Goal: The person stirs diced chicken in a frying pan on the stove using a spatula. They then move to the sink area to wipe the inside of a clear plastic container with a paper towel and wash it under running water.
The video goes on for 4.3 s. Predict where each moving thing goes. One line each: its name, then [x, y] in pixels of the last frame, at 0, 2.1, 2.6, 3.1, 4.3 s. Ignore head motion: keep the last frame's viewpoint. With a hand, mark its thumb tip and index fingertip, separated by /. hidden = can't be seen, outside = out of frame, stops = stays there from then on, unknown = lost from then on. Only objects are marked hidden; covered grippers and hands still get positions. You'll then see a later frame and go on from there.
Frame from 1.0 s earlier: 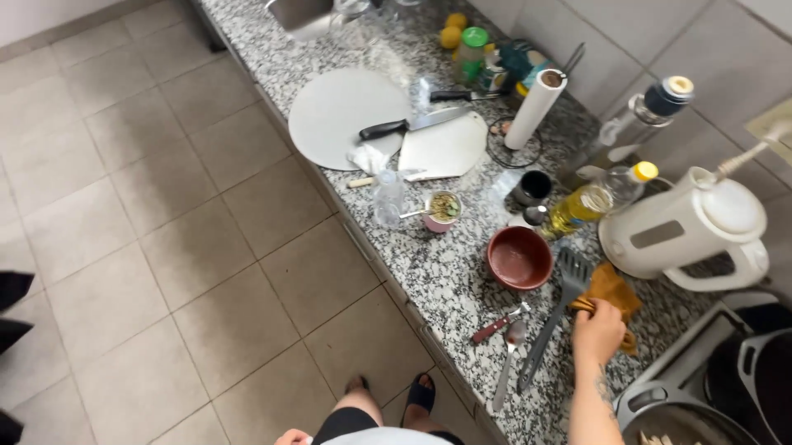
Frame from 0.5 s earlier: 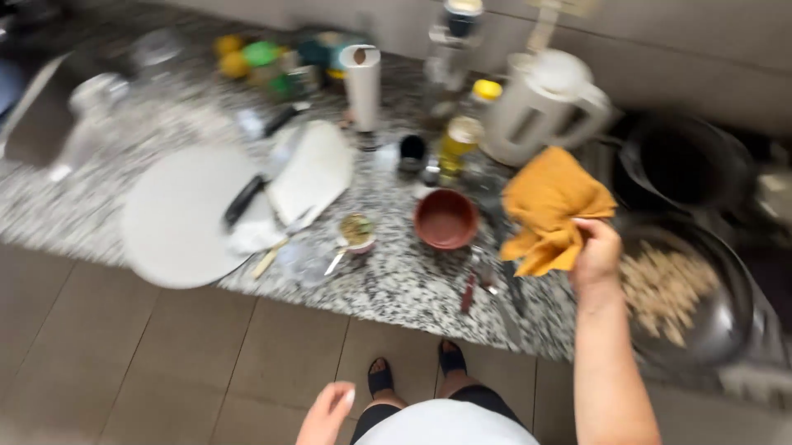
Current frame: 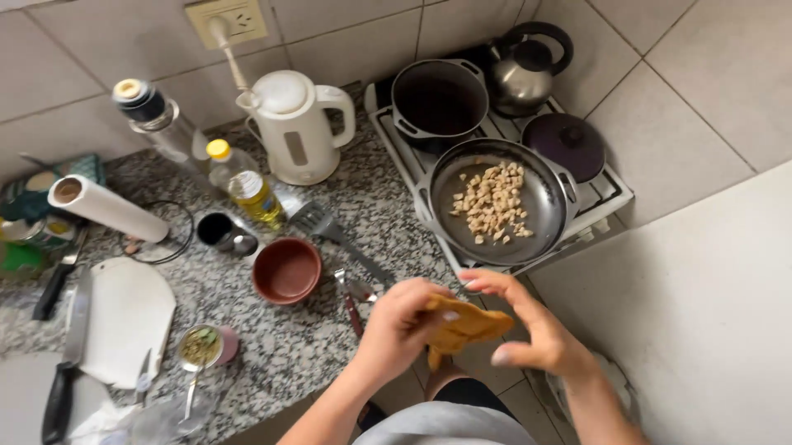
orange cloth: [468, 325] [503, 76] [490, 194] outside outside
gray pot of beans: [439, 101] [448, 55] [385, 185] outside outside
right hand: [493, 355]/[471, 280] [495, 44]/[487, 49] [469, 155]/[448, 155] outside outside

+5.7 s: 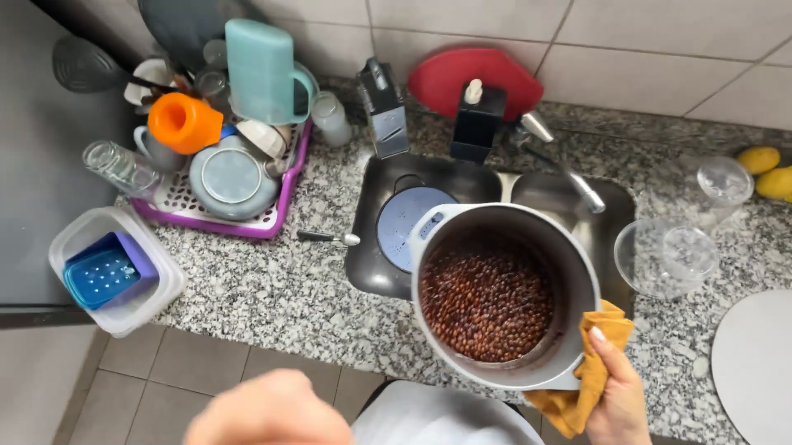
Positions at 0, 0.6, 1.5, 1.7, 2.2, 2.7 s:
orange cloth: [587, 371] [543, 371] [541, 383] [544, 389] [548, 406] outside
gray pot of beans: [504, 294] [495, 274] [488, 285] [490, 289] [500, 301] [569, 383]
left hand: [360, 366]/[370, 349] [307, 291]/[319, 287] [316, 295]/[310, 272] [314, 299]/[311, 282] [316, 299]/[320, 291] [395, 311]/[392, 319]
right hand: [586, 339]/[573, 324] [558, 342]/[559, 323] [556, 351]/[546, 333] [560, 359]/[553, 343] [566, 378]/[560, 357] outside

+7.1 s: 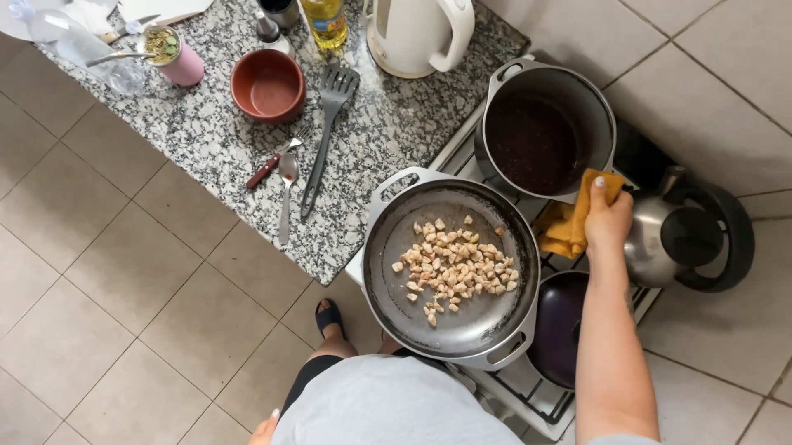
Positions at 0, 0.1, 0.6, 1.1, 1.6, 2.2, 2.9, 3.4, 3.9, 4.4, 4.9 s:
orange cloth: [575, 216] [576, 220] [580, 218] [385, 117] [401, 106] stops
gray slotted spatula: [325, 133] [325, 133] [325, 133] [325, 133] [341, 111] [457, 378] [502, 291] [452, 255] [482, 307] [495, 337] [436, 338]
diced chicken: [454, 266] [454, 266] [454, 266] [454, 266] [454, 266] [458, 268] [451, 256] [440, 265] [447, 275] [433, 277] [426, 258]
right hand: [600, 178]/[610, 189] [606, 183]/[609, 193] [615, 187]/[631, 184] [374, 112]/[418, 77] [318, 145]/[334, 150] [449, 413]/[459, 366] [499, 321]/[506, 276] [454, 293]/[455, 248] [478, 338]/[489, 294] [503, 370]/[495, 328] [440, 376]/[439, 335]

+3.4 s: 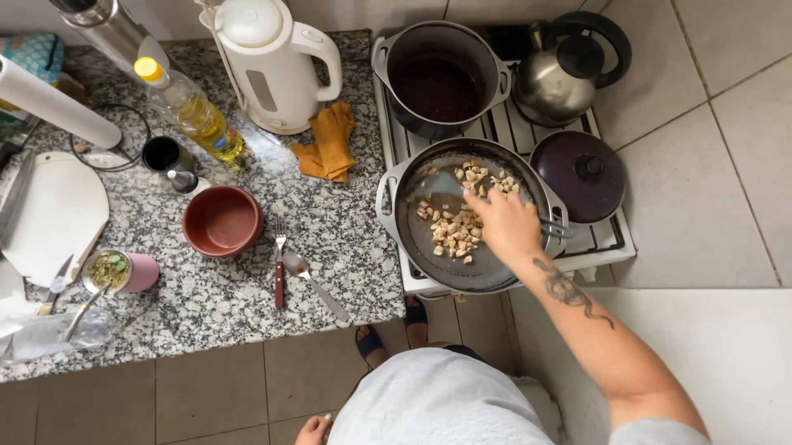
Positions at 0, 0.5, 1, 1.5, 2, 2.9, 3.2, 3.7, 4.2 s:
gray slotted spatula: [470, 198] [520, 211] [548, 219] [516, 258] [491, 217] [534, 216] [529, 229] [530, 265] [554, 228]
diced chicken: [460, 220] [470, 222] [464, 232] [450, 223] [441, 214] [466, 221] [470, 229] stops
right hand: [498, 218]/[468, 191] [539, 231]/[515, 199] [575, 232]/[542, 215] [545, 276]/[516, 255] [529, 234]/[491, 213] [570, 222]/[529, 213] [552, 241]/[522, 212] [566, 288]/[533, 259] [558, 256]/[552, 223]

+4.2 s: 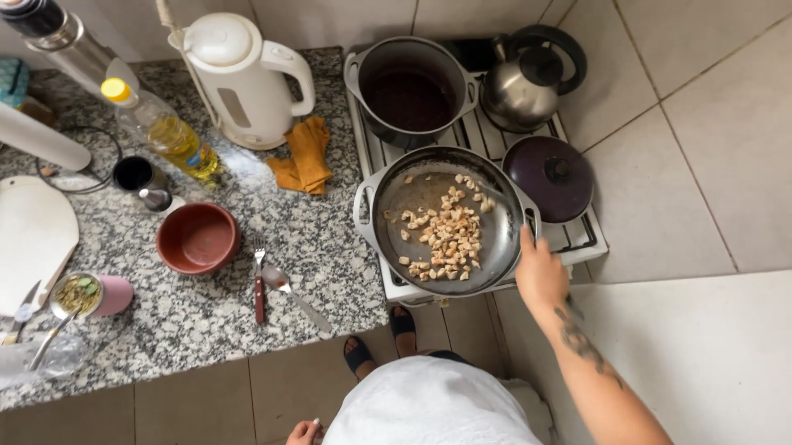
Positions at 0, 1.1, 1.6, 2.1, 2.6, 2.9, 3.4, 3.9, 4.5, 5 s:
gray slotted spatula: [523, 229] [420, 254] [305, 233] stops
left hand: [318, 419]/[321, 430] outside unknown
right hand: [531, 256]/[524, 225] [408, 297]/[392, 260] [322, 280]/[307, 255] outside outside outside outside outside outside outside

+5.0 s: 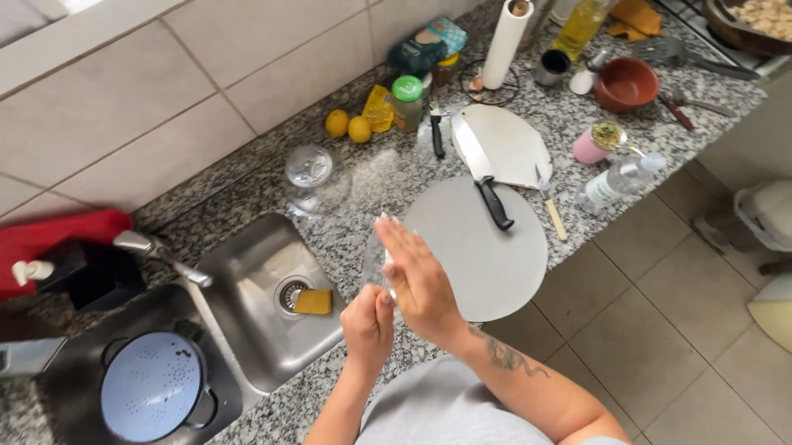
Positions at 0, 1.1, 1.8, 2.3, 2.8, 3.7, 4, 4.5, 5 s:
crumpled paper towel: [389, 266] [493, 230] stops
clear plastic container: [384, 260] hidden [405, 224] [405, 224] [405, 224] [405, 224] [393, 225] [358, 262] [354, 277]
paper towel sheet: hidden hidden hidden hidden [486, 25] [531, 134] [496, 88] [363, 246] [322, 265]
paper towel roll: [506, 43] [506, 38] [517, 36] [513, 37] [518, 18] [510, 32] stops
left hand: [383, 297]/[387, 311] [500, 69]/[489, 50] [502, 15]/outside [513, 12]/outside [464, 35]/[461, 31] [520, 149]/[506, 128] [432, 232]/[421, 211] [355, 287]/[360, 266] [322, 313]/[330, 283]
right hand: [391, 259]/[380, 222] outside outside outside outside [563, 100]/[535, 104] [522, 96]/[521, 80] [352, 229]/[345, 198] [329, 262]/[319, 231]

